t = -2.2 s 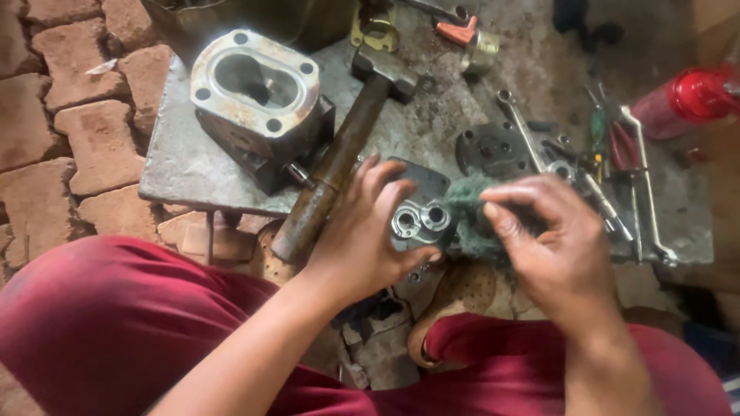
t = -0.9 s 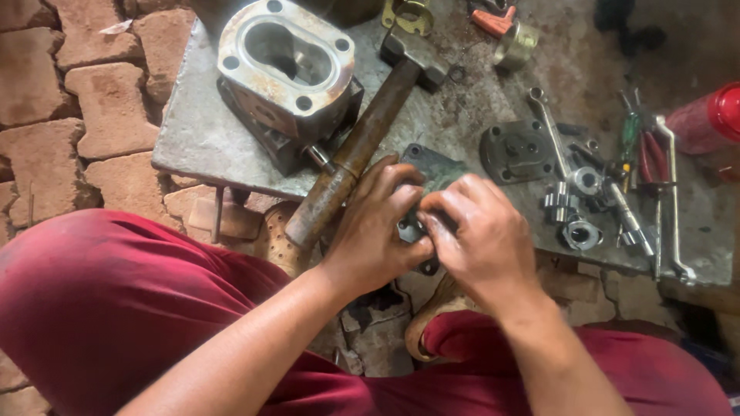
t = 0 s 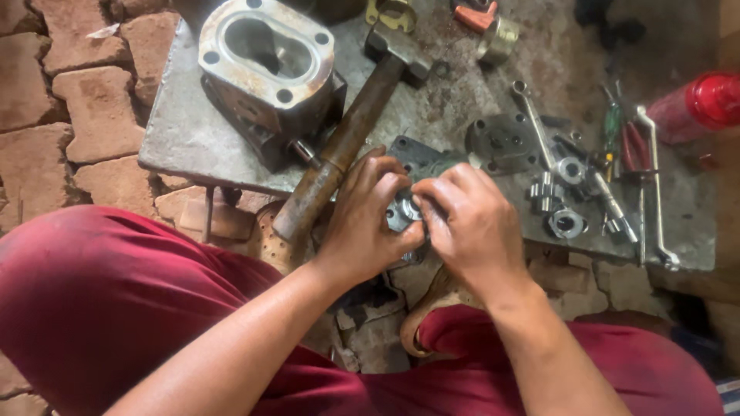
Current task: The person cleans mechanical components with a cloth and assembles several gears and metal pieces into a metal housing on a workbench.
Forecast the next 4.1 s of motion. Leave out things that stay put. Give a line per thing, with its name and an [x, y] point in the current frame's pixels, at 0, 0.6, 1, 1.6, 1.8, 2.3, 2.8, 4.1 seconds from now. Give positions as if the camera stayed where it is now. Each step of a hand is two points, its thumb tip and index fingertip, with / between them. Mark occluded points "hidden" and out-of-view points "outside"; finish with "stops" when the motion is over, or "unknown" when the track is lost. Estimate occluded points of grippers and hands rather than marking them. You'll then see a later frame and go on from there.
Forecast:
dark green cleaning cloth: [437, 171] [445, 180] [380, 291] stops
round silver bushing: [409, 208] [413, 205] [417, 204] [420, 193] [419, 189] [431, 146] [440, 140] [448, 210]
round silver bushing: [473, 173] [473, 173] [473, 173] [473, 173] [472, 175] [454, 233] [471, 229] [495, 213]
left hand: [417, 229]/[405, 184] [419, 225]/[405, 183] [418, 225]/[406, 182] [425, 217]/[409, 174] [424, 213]/[407, 170] [445, 174]/[424, 134] [453, 164]/[433, 114] [439, 245]/[445, 178]
right hand: [422, 203]/[422, 193] [425, 205]/[428, 197] [427, 320]/[425, 303] [477, 197]/[505, 157] [468, 198]/[500, 153] [418, 231]/[427, 180] [454, 254]/[456, 209] [501, 246]/[492, 188]

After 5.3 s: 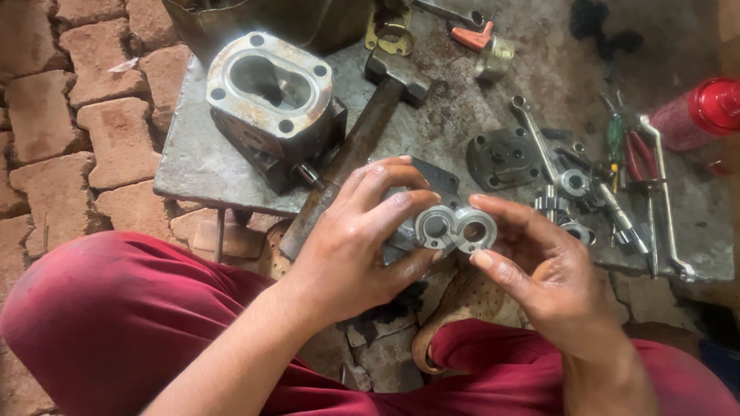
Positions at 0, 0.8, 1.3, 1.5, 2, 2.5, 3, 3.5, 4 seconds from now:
round silver bushing: [436, 226] [425, 211] stops
round silver bushing: [474, 230] [455, 216] [449, 212] [450, 211] [446, 209] [448, 218] stops
thin black rubber seal: hidden hidden hidden hidden hidden hidden hidden [438, 219] [460, 205]
left hand: [429, 255]/[432, 201] [421, 236]/[422, 191] [414, 226]/[422, 187] [417, 225]/[421, 184] [415, 224]/[419, 179] [413, 236]/[416, 164] [394, 229]/[391, 177] [435, 236]/[433, 227] [424, 227]/[426, 229]
right hand: [480, 262]/[477, 207] [457, 239]/[461, 201] [452, 234]/[458, 200] [453, 233]/[458, 197] [449, 233]/[457, 196] [532, 198]/[552, 170] [513, 190]/[514, 179] [444, 244]/[456, 230] [489, 230]/[505, 202]

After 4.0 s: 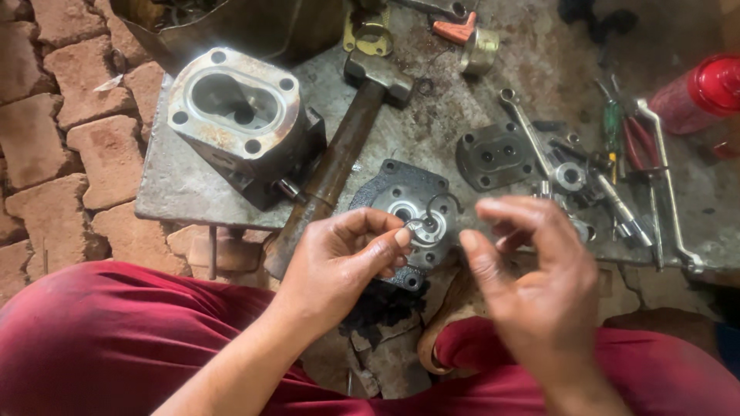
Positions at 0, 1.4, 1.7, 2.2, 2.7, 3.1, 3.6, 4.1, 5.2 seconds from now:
thin black rubber seal: [437, 211] [429, 244] [433, 244] [435, 232] [437, 219] [414, 218] stops
left hand: [401, 238]/[405, 238] [425, 256]/[427, 249] [422, 259]/[426, 251] [404, 238]/[411, 240] [413, 213]/[416, 212] [385, 217]/[386, 199] [393, 228]/[394, 210] [410, 227]/[394, 209] [390, 217]/[385, 204]
right hand: [465, 240]/[480, 210] [458, 245]/[455, 237] [458, 246]/[448, 241] [465, 241]/[458, 229] [455, 233]/[453, 220] [441, 233]/[443, 214] [437, 236]/[441, 215] [435, 233]/[439, 213] [420, 225]/[439, 211]

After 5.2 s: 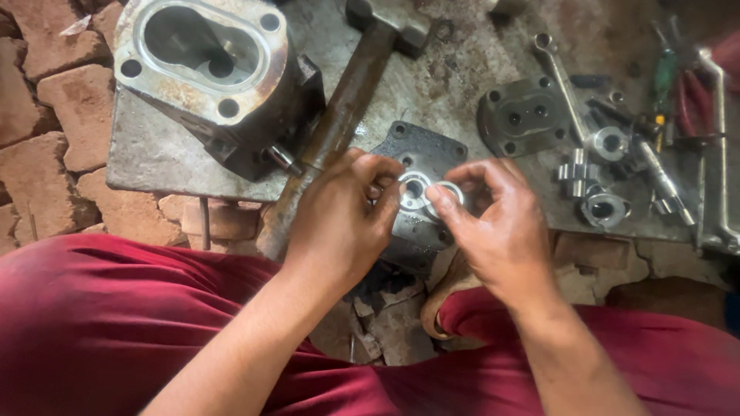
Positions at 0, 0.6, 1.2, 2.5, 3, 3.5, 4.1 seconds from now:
round silver bushing: [413, 190] [410, 189] [412, 190] [420, 184] [426, 182] stops
round silver bushing: [445, 198] [440, 200] [442, 200] [453, 197] [463, 194] stops
thin black rubber seal: [429, 191] [427, 191] [428, 193] [436, 187] [443, 185] stops
left hand: [400, 189]/[394, 173] [398, 187]/[392, 174] [403, 189]/[393, 175] [404, 214]/[406, 161] [414, 200]/[414, 166] [420, 204]/[424, 152] [422, 204]/[430, 148]
right hand: [432, 197]/[454, 182] [457, 204]/[458, 183] [451, 213]/[452, 185] [435, 225]/[446, 177] [445, 220]/[461, 169] [442, 222]/[463, 165] [450, 221]/[468, 170]

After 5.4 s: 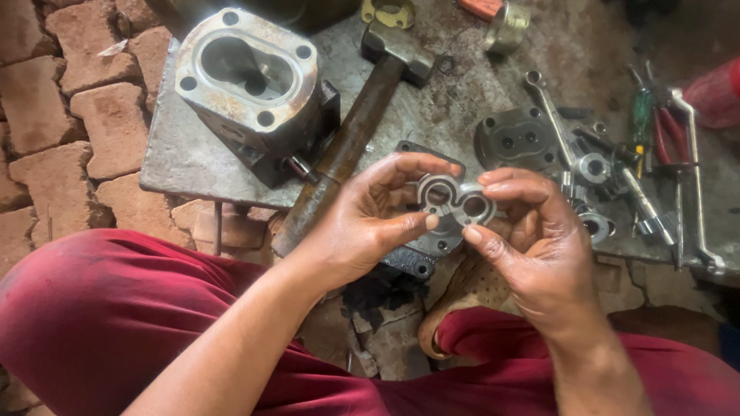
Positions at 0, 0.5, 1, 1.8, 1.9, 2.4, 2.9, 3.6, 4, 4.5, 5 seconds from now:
round silver bushing: [438, 193] [434, 195] [430, 194] [429, 195] [430, 196] [426, 212] [435, 217] [431, 205] [429, 199] [435, 198] [440, 197]
round silver bushing: [473, 206] [466, 207] [461, 207] [461, 202] [463, 202] [456, 218] [459, 207] [451, 231] [453, 223] [462, 227] [455, 223]
left hand: [437, 224]/[444, 171] [432, 226]/[447, 177] [420, 221]/[444, 167] [411, 215]/[440, 182] [410, 219]/[438, 182] [412, 209]/[423, 200] [415, 232]/[432, 203] [433, 251]/[451, 215] [439, 256]/[455, 222] [442, 264]/[458, 235] [412, 215]/[439, 167]
right hand: [471, 238]/[492, 195] [459, 235]/[479, 182] [458, 233]/[469, 190] [453, 226]/[473, 194] [452, 224]/[472, 194] [452, 228]/[462, 207] [464, 214]/[471, 195] [431, 210]/[449, 190] [450, 217]/[451, 189] [467, 267]/[473, 208] [445, 247]/[470, 211]

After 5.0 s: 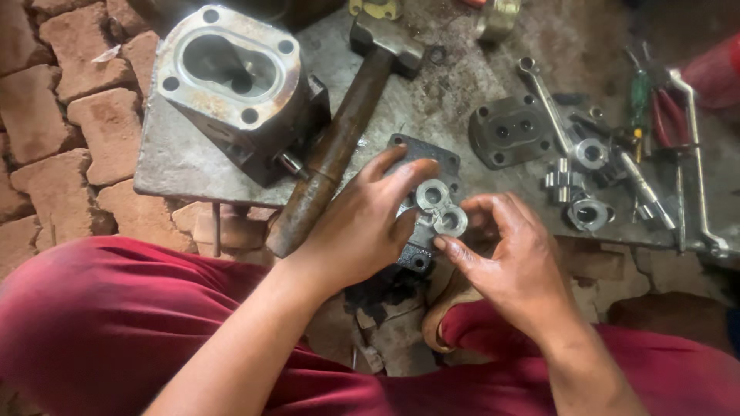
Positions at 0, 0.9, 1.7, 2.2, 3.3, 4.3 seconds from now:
round silver bushing: [432, 195] [425, 180] [416, 200] stops
round silver bushing: [450, 221] [454, 185] [442, 212] stops
left hand: [406, 215]/[429, 165] [411, 184]/[414, 164] [403, 216]/[408, 182] [398, 216]/[407, 178] [397, 214]/[406, 163] [328, 157]/[152, 69]
right hand: [440, 245]/[465, 208] [472, 180]/[464, 181] [445, 232]/[449, 206] [442, 233]/[454, 203] [443, 231]/[463, 193] [444, 224]/[465, 179]

